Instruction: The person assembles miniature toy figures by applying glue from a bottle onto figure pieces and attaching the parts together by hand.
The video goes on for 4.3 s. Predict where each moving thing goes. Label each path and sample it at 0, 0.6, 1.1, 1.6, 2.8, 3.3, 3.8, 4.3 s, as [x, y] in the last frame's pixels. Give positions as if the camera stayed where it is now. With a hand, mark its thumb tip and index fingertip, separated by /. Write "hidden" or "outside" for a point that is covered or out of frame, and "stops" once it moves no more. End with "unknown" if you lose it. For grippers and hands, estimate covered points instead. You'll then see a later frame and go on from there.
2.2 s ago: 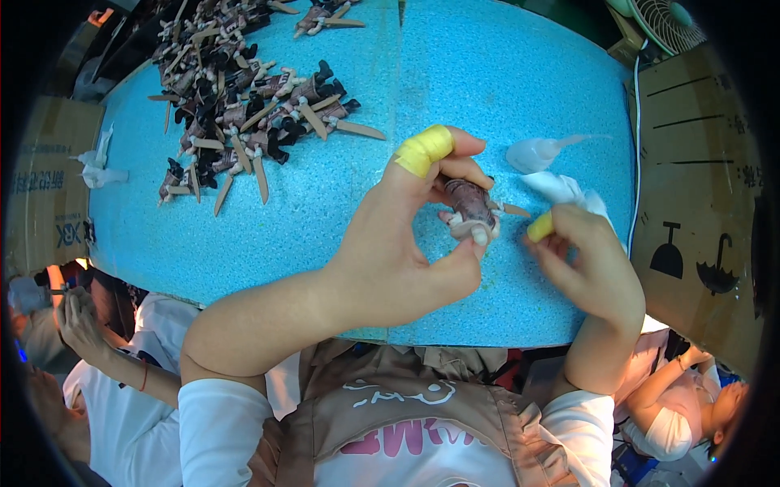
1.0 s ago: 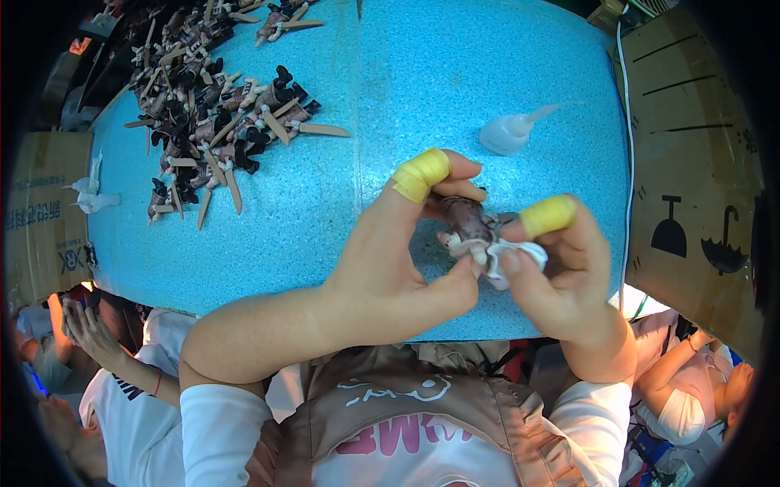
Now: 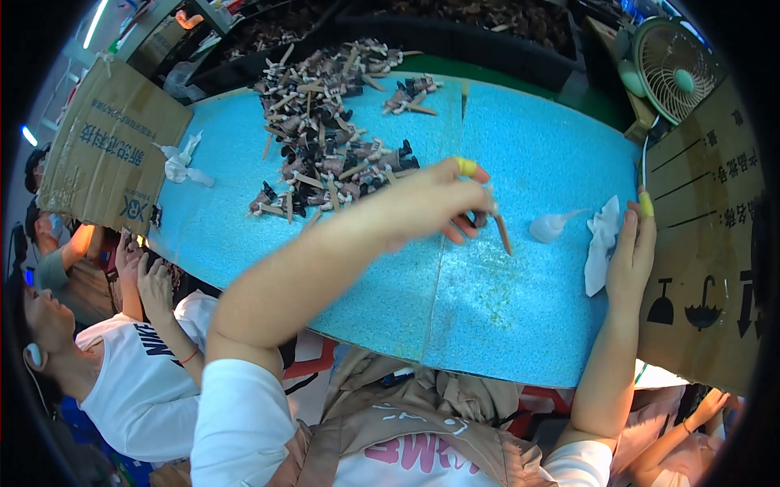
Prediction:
toy figure with sword: [400, 99] [418, 107] [479, 262] [485, 251] [486, 250] [487, 248] [496, 251] [490, 249]
translucent glue bottle: [548, 226] [548, 227] [580, 248] [585, 319] [558, 349] [554, 344] [564, 340] [563, 335]
left hand: [491, 191]/[486, 178] [422, 124]/[410, 96] [481, 278]/[487, 250] [507, 279]/[504, 245] [500, 275]/[505, 243] [496, 270]/[504, 240] [495, 268]/[509, 244] [497, 272]/[502, 243]
right hand: [634, 215]/[634, 194] [547, 243]/[553, 212] [559, 261]/[575, 221] [576, 342]/[610, 310] [527, 383]/[566, 368] [530, 373]/[562, 363] [549, 367]/[570, 357] [538, 363]/[566, 349]

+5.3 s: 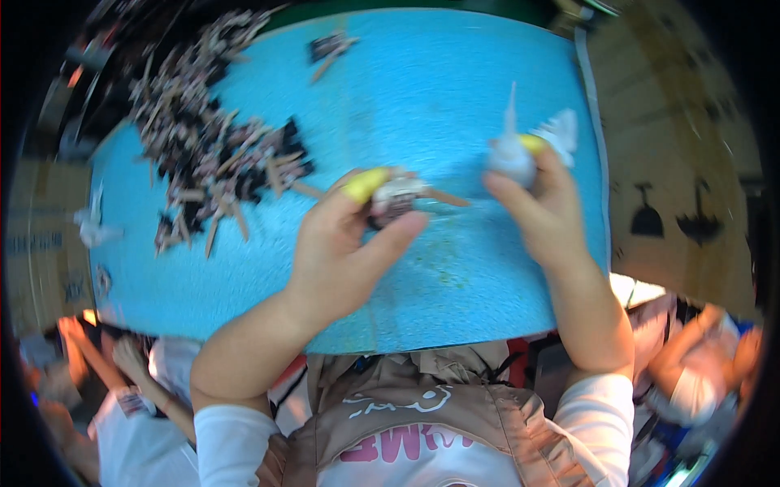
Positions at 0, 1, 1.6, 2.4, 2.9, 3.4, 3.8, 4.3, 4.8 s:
toy figure with sword: [395, 201] [383, 203] [429, 239] [444, 253] [440, 251] [439, 263] [440, 260] [434, 232] [440, 250]
translucent glue bottle: [511, 161] [484, 166] stops
small tan collar piece: hidden hidden [546, 261] [473, 237] [454, 252] [447, 279] [447, 270] [441, 201] [444, 222]
left hand: [413, 226]/[405, 175] [389, 214]/[387, 174] [436, 263]/[439, 218] [450, 283]/[454, 234] [434, 277]/[454, 224] [425, 284]/[455, 234] [426, 276]/[447, 228] [437, 282]/[422, 189] [443, 316]/[435, 207]
right hand: [489, 180]/[495, 143] [641, 218]/[643, 219] [538, 270]/[544, 246] [475, 259]/[491, 231] [458, 275]/[465, 259] [459, 280]/[459, 252] [458, 271]/[459, 248] [444, 293]/[456, 197] [456, 301]/[456, 209]

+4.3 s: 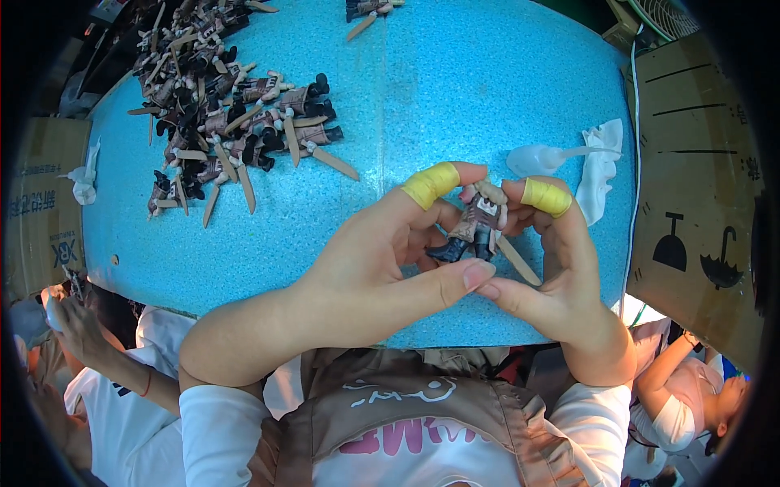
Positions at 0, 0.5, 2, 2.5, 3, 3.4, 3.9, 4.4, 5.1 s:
toy figure with sword: [477, 224] [483, 246] [473, 252] [473, 254] [472, 252] [471, 250] [472, 249] [473, 253] [474, 229]
small tan collar piece: [490, 191] [492, 215] [483, 225] [481, 227] [480, 225] [480, 224] [480, 223] [483, 225] [481, 201]
left hand: [476, 281]/[467, 173] [477, 320]/[483, 197] [475, 317]/[471, 210] [476, 318]/[473, 211] [474, 317]/[471, 208] [473, 314]/[469, 208] [473, 314]/[469, 208] [477, 318]/[472, 203] [496, 285]/[476, 177]
right hand: [475, 291]/[507, 190] [489, 304]/[510, 204] [480, 313]/[496, 219] [480, 313]/[495, 222] [481, 313]/[495, 222] [481, 314]/[494, 222] [481, 314]/[494, 222] [477, 314]/[495, 218] [479, 308]/[500, 193]

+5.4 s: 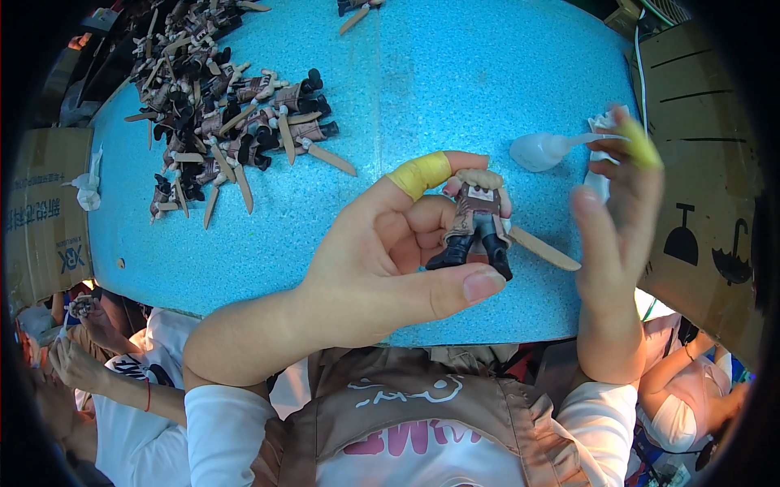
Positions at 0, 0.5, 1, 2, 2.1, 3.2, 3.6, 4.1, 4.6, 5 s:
toy figure with sword: [475, 219] [475, 210] [477, 210] [475, 214] [475, 214] [518, 211] [514, 221] [517, 206] [515, 197] [526, 200]
translucent glue bottle: [539, 151] [629, 200] [634, 323] [612, 319] [612, 319] [577, 141] [549, 142] stops
small tan collar piece: [480, 179] [468, 169] [471, 167] [468, 173] [468, 173] hidden hidden hidden hidden hidden
left hand: [500, 282]/[472, 159] [485, 300]/[462, 148] [488, 303]/[464, 147] [489, 308]/[466, 153] [488, 308]/[465, 153] [534, 281]/[516, 188] [525, 298]/[519, 200] [527, 277]/[512, 180] [532, 266]/[511, 179] [534, 271]/[514, 178]
right hand: [565, 205]/[612, 119] [588, 211]/[645, 145] [598, 351]/[661, 316] [562, 332]/[617, 306] [562, 332]/[618, 306] [600, 150]/[619, 109] [532, 291]/[546, 149] [523, 249]/[527, 157] [523, 236]/[525, 155] [530, 239]/[536, 163]

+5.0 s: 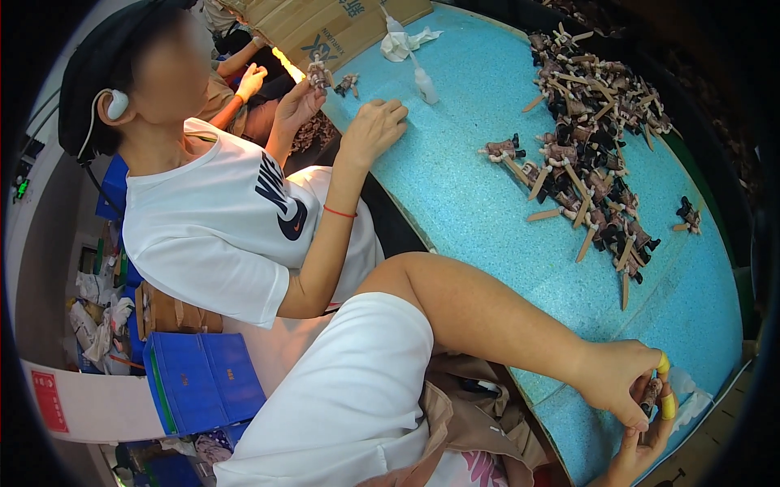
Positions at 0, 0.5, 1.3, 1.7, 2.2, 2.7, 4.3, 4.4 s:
toy figure with sword: [651, 396] [652, 390] [632, 409] [616, 439] [628, 419] hidden hidden hidden
toy figure with sword: hidden hidden [699, 227] [699, 227] [699, 227] [699, 227] [672, 364] [673, 365]
translucent glue bottle: [681, 384] [681, 384] [681, 384] [681, 384] [681, 384] [672, 381] [629, 476] [629, 476]
small tan collar piece: hidden hidden [645, 396] [629, 424] [642, 403] hidden hidden hidden
left hand: [630, 429]/[654, 381] [634, 424]/[654, 377] [594, 435]/[649, 389] [570, 472]/[654, 412] [586, 450]/[653, 392] unknown
right hand: [635, 415]/[665, 383] [633, 412]/[667, 377] [602, 434]/[653, 398] [583, 458]/[644, 414] [592, 448]/[663, 407] [656, 381]/[682, 368] [597, 480]/[627, 484] [594, 481]/[626, 483]

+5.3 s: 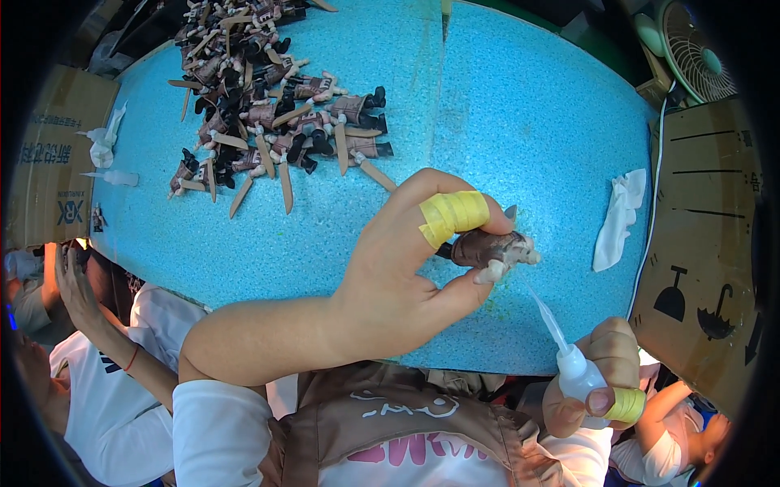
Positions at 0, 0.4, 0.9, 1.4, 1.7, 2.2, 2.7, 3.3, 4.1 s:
toy figure with sword: [490, 250] [500, 248] [499, 243] [497, 245] [491, 246] [487, 230] [471, 217] [512, 278] [509, 298]
translucent glue bottle: [581, 385] [591, 378] [595, 379] [586, 374] [626, 292] [578, 200] [570, 198] stops
left hand: [486, 270]/[498, 227] [476, 262]/[500, 228] [479, 269]/[499, 224] [480, 275]/[496, 221] [481, 280]/[484, 214] [455, 228]/[453, 173] [447, 200]/[450, 164] [466, 260]/[478, 220] [506, 307]/[521, 255]
right hand: [546, 413]/[589, 393] [550, 408]/[593, 389] [557, 402]/[595, 387] [553, 411]/[587, 383] [618, 299]/[634, 254] [553, 210]/[593, 177] [677, 316]/[685, 307] [657, 308]/[660, 305] [551, 283]/[569, 265]

